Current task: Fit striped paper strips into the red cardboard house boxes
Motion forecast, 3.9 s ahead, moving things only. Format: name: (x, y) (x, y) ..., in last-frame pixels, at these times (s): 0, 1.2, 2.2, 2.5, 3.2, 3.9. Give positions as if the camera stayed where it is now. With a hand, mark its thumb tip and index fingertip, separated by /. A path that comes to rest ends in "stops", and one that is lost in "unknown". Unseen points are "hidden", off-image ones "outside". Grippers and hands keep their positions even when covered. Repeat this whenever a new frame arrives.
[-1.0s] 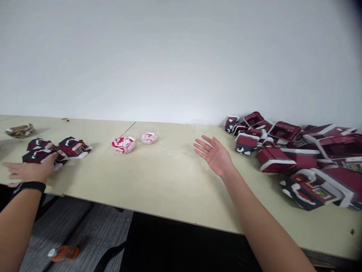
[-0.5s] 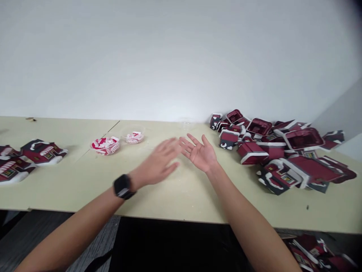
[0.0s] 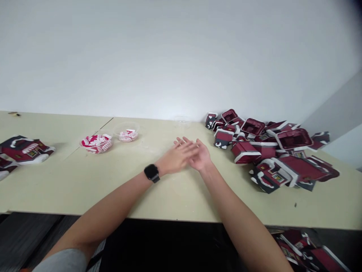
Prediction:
left hand: (192, 160)/(201, 152) (196, 165)/(198, 163) (171, 136)/(181, 141) (177, 141)/(178, 147) (174, 153)/(182, 147) (175, 151)/(181, 148)
right hand: (196, 138)/(185, 137) (197, 143)/(192, 141) (206, 136)/(204, 146) (203, 134)/(193, 134) (191, 141)/(193, 136) (227, 148)/(238, 137)

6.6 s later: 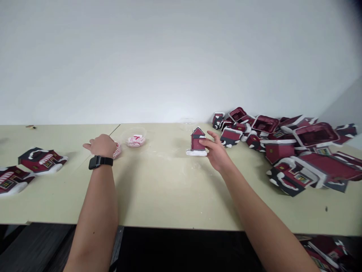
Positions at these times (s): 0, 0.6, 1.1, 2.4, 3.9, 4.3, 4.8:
red cardboard house box: (197, 144) (195, 142) (195, 142) (193, 143) (193, 150) (194, 144) (186, 146)
left hand: (114, 143)/(112, 145) (182, 140)/(179, 142) (185, 144)/(181, 143) (181, 143)/(187, 136) (188, 148)/(189, 140) (182, 139)/(175, 148) (179, 138)/(177, 148)
right hand: (200, 141)/(207, 132) (201, 140)/(199, 133) (202, 137)/(195, 137) (199, 138)/(192, 138) (191, 147)/(189, 138) (189, 144)/(195, 133) (184, 154)/(187, 134)

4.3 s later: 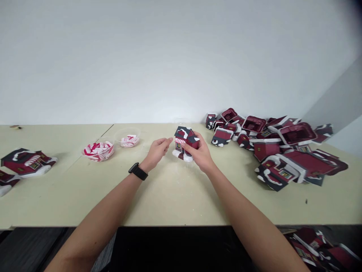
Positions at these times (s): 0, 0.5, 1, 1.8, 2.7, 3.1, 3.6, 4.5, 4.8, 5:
red cardboard house box: (186, 144) (179, 145) (179, 147) (181, 147) (183, 146) (182, 147) (181, 148) (179, 149) (181, 152) (182, 153)
red and white striped paper strip: (180, 141) (171, 143) (171, 144) (173, 145) (169, 145) (172, 147) (173, 147) (176, 145) (179, 150) (180, 151)
left hand: (175, 138)/(168, 148) (172, 138)/(171, 148) (172, 140)/(168, 148) (175, 139)/(168, 151) (172, 142)/(167, 149) (175, 144)/(169, 153) (175, 143)/(168, 153) (177, 143)/(176, 140) (180, 148)/(181, 143) (181, 148)/(180, 143)
right hand: (181, 143)/(187, 133) (177, 153)/(179, 134) (177, 156)/(182, 134) (180, 154)/(181, 133) (185, 151)/(185, 133) (184, 153)/(183, 134) (183, 155)/(182, 135) (185, 148)/(178, 140) (179, 151)/(177, 143) (179, 151)/(178, 142)

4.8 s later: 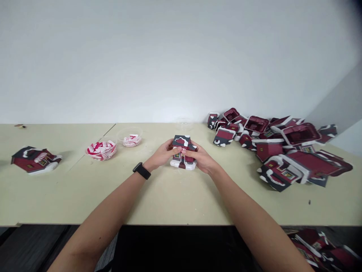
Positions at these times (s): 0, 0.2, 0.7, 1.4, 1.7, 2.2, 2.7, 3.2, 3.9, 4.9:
red cardboard house box: (184, 153) (185, 153) (185, 153) (182, 151) (182, 151) (181, 151) (182, 150) (183, 149) (183, 148) (177, 147)
red and white striped paper strip: (182, 150) (183, 152) (184, 151) (181, 151) (181, 151) (179, 150) (179, 149) (179, 149) (178, 149) (175, 147)
left hand: (183, 148)/(183, 143) (183, 148)/(182, 143) (184, 147)/(183, 143) (183, 147)/(180, 141) (183, 149)/(179, 141) (183, 149)/(179, 141) (182, 151)/(179, 139) (181, 154)/(178, 141) (174, 140)/(172, 138) (178, 143)/(172, 136)
right hand: (181, 152)/(180, 143) (181, 151)/(180, 143) (182, 151)/(181, 142) (182, 150)/(185, 142) (182, 150)/(184, 142) (182, 151)/(183, 141) (181, 151)/(184, 140) (181, 150)/(186, 140) (179, 150)/(185, 139) (182, 150)/(188, 139)

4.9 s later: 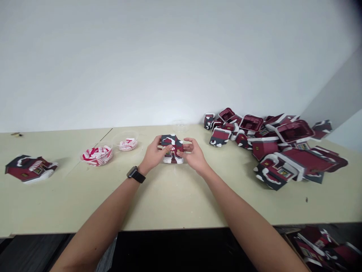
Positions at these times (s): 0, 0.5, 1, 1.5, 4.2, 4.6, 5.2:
red cardboard house box: (173, 149) (171, 149) (123, 172) (4, 204) outside stops
red and white striped paper strip: (170, 149) (170, 147) (117, 178) outside outside outside hidden
left hand: (172, 145)/(167, 138) (170, 141)/(165, 140) (116, 170)/(101, 163) outside unknown
right hand: (177, 152)/(183, 140) (178, 151)/(182, 142) (185, 145)/(190, 141) (184, 141)/(185, 148) (184, 147)/(183, 147) (185, 147)/(186, 144) (191, 138)/(191, 150)

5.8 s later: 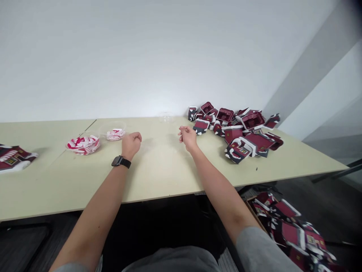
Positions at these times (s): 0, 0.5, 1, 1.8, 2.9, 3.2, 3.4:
red cardboard house box: (201, 127) (201, 127) (201, 127) (199, 128) (155, 132) (142, 125) (136, 122)
left hand: (137, 139)/(141, 142) (154, 145)/(167, 132) (145, 137)/(149, 133) (144, 137)/(149, 135) (162, 145)/(154, 127) (153, 133)/(144, 127) (147, 129)/(137, 124)
right hand: (179, 125)/(180, 129) (178, 123)/(166, 126) (187, 126)/(189, 121) (201, 136)/(196, 119) (161, 136)/(161, 131) (175, 128)/(162, 122) (183, 127)/(164, 123)

